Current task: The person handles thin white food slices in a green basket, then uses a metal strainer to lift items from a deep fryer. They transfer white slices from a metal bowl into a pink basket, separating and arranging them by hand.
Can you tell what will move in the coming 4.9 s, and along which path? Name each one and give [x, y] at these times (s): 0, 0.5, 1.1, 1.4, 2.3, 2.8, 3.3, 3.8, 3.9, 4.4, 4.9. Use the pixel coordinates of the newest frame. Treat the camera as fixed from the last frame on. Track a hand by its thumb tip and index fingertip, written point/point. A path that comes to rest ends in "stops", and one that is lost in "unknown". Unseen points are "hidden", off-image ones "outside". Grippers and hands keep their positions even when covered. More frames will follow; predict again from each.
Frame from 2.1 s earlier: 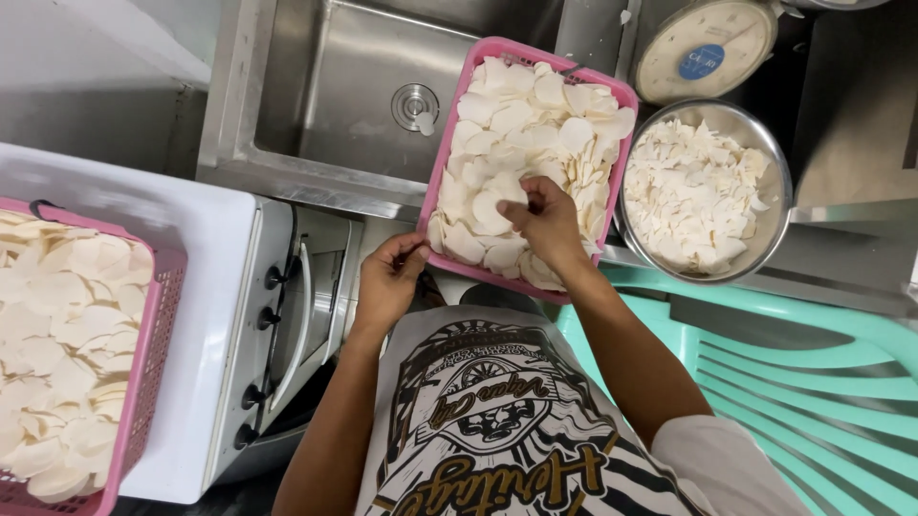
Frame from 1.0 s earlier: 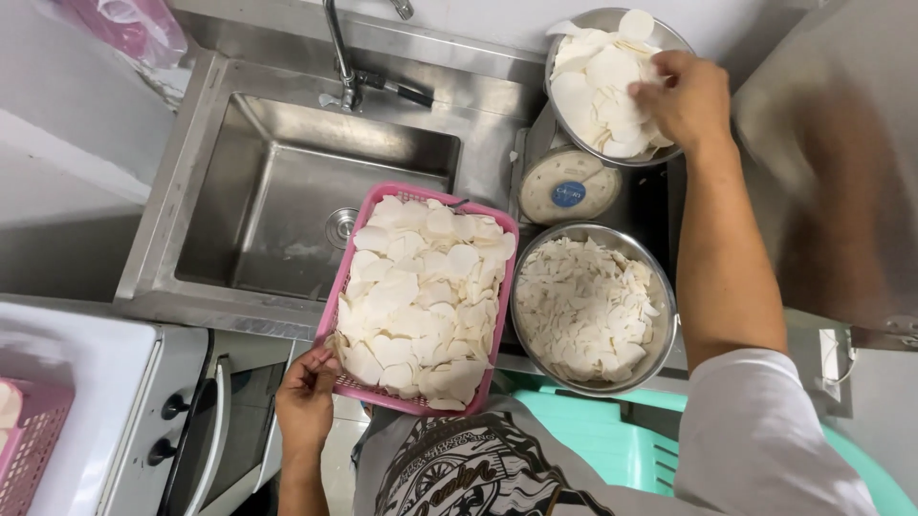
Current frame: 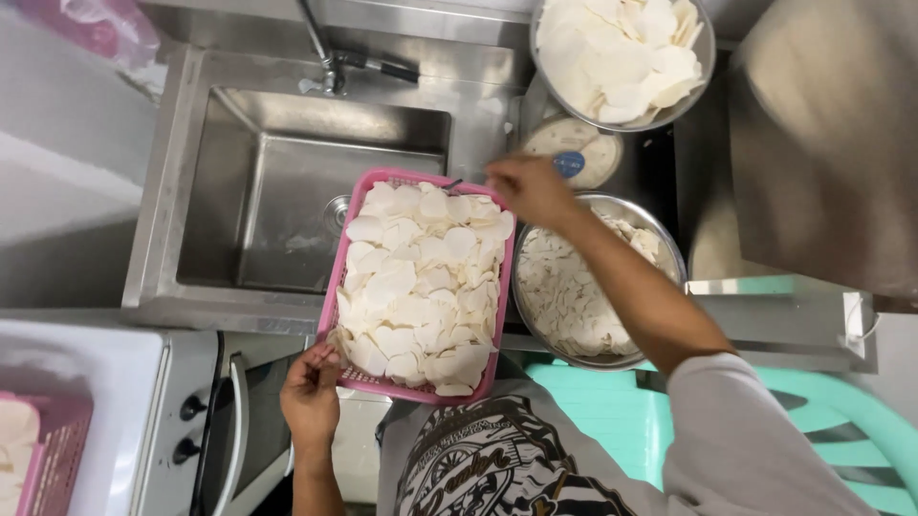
small white slice scrap: [508, 128] [487, 132] [456, 139] [438, 143] hidden hidden hidden hidden hidden hidden hidden
handful of thin white slices: hidden hidden hidden hidden [418, 326] [410, 360] [391, 340] [398, 327] [400, 328] [440, 317] [441, 331]
left hand: [333, 357]/[328, 347] [328, 353]/[321, 346] [328, 350]/[321, 342] [331, 349]/[325, 341] [416, 348]/[399, 309] [399, 371]/[402, 350] [381, 340]/[388, 325] [365, 330]/[368, 319] [364, 332]/[367, 323] [355, 340]/[361, 325] [369, 331]/[370, 330]
right hand: [495, 184]/[482, 175] [477, 128]/[478, 124] [485, 134]/[484, 122] [448, 156]/[442, 143] [437, 328]/[431, 289] [426, 372]/[416, 340] [408, 357]/[413, 322] [431, 322]/[438, 305] [429, 317]/[435, 305] [435, 309]/[437, 304] [446, 307]/[441, 305]

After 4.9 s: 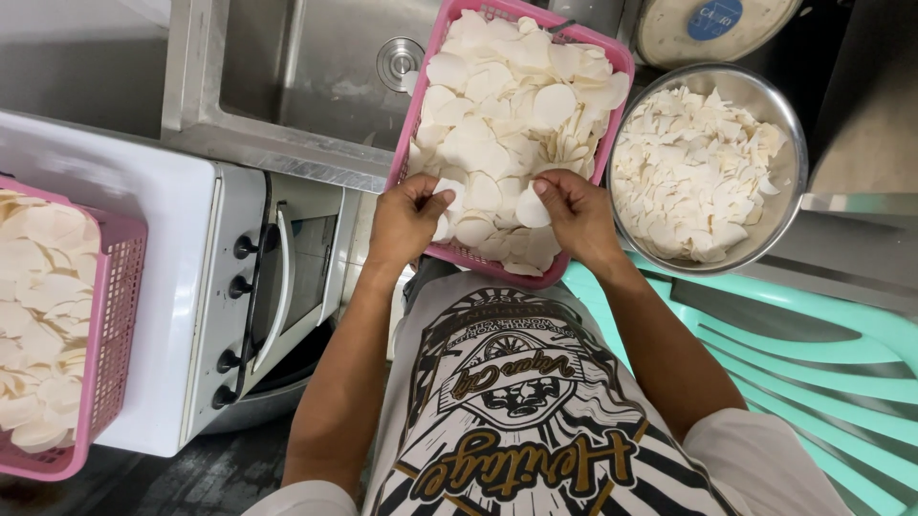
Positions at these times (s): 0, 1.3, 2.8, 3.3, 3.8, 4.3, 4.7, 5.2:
handful of thin white slices: hidden hidden hidden hidden hidden hidden [486, 162] [473, 192]
left hand: [448, 195]/[448, 194] [446, 218]/[445, 197] [438, 188]/[428, 177] [446, 212]/[439, 188] [410, 197]/[394, 174] [464, 208]/[454, 169] [486, 208]/[470, 153] [454, 195]/[441, 161]
right hand: [543, 179]/[536, 176] [499, 256]/[493, 239] [509, 187]/[504, 171] [507, 244]/[505, 229] [529, 205]/[546, 166] [514, 174]/[536, 142] [479, 174]/[500, 136] [488, 189]/[486, 175]

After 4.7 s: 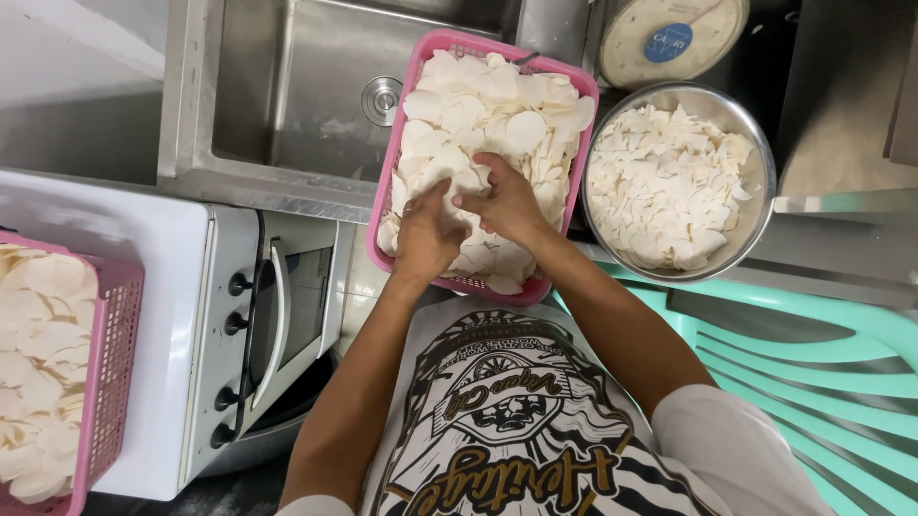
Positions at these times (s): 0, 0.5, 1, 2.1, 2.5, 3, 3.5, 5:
handful of thin white slices: [465, 189] [452, 219] [509, 196] hidden hidden hidden hidden hidden
handful of thin white slices: hidden hidden hidden hidden [504, 264] [492, 254] [480, 216] [461, 216]
left hand: [469, 233]/[449, 182] [434, 222]/[421, 191] [436, 221]/[422, 196] [473, 254]/[471, 232] [489, 276]/[496, 256] [473, 235]/[473, 222] [447, 219]/[446, 206] [444, 202]/[433, 180]
right hand: [458, 201]/[476, 164] [465, 215]/[463, 201] [516, 199]/[523, 180] [523, 247]/[515, 221] [520, 269]/[514, 248] [504, 255]/[495, 241] [513, 202]/[511, 192] [471, 237]/[473, 208]

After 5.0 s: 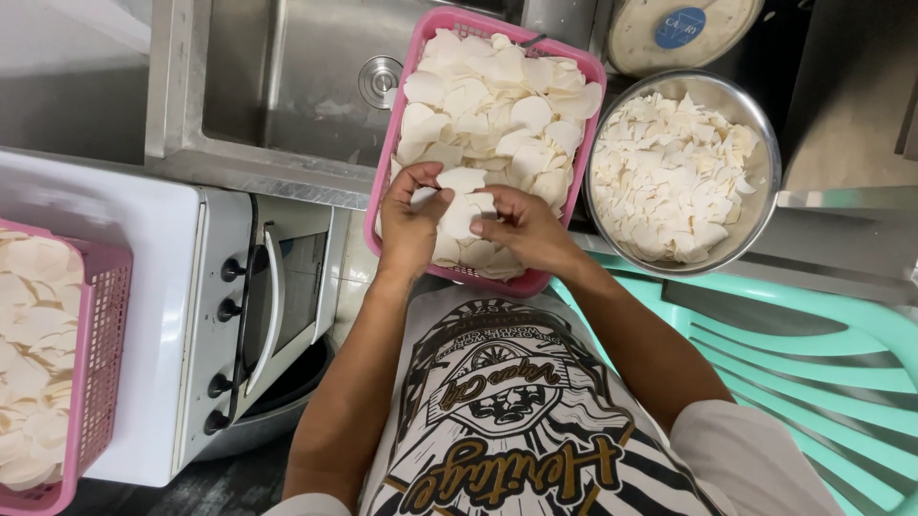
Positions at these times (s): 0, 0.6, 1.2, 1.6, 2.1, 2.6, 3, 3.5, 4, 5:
handful of thin white slices: [463, 205] [499, 227] hidden hidden hidden hidden hidden hidden hidden hidden
left hand: [446, 190]/[436, 167] [426, 200]/[433, 193] [441, 211]/[421, 191] [461, 228]/[458, 221] [454, 207]/[459, 189] [445, 198]/[450, 191] [437, 194]/[444, 197] [461, 217]/[458, 195] [462, 230]/[462, 229] [457, 216]/[461, 205]
right hand: [474, 227]/[476, 197] [506, 224]/[508, 214] [489, 197]/[494, 179] [492, 198]/[495, 173] [503, 203]/[497, 181] [520, 196]/[520, 192] [516, 202]/[522, 211] [499, 184]/[506, 165] [529, 168]/[524, 181] [488, 176]/[480, 167]

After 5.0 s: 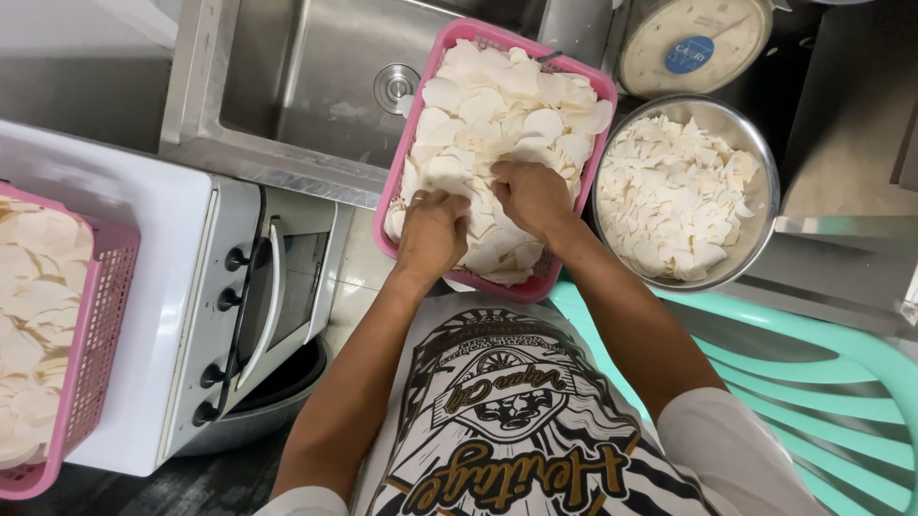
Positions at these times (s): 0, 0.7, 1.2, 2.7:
left hand: [465, 220]/[469, 209] [467, 192]/[477, 185] [471, 189]/[475, 190] [474, 178]/[460, 144]
right hand: [497, 182]/[489, 174] [531, 186]/[525, 181] [493, 194]/[494, 186] [519, 145]/[521, 138]

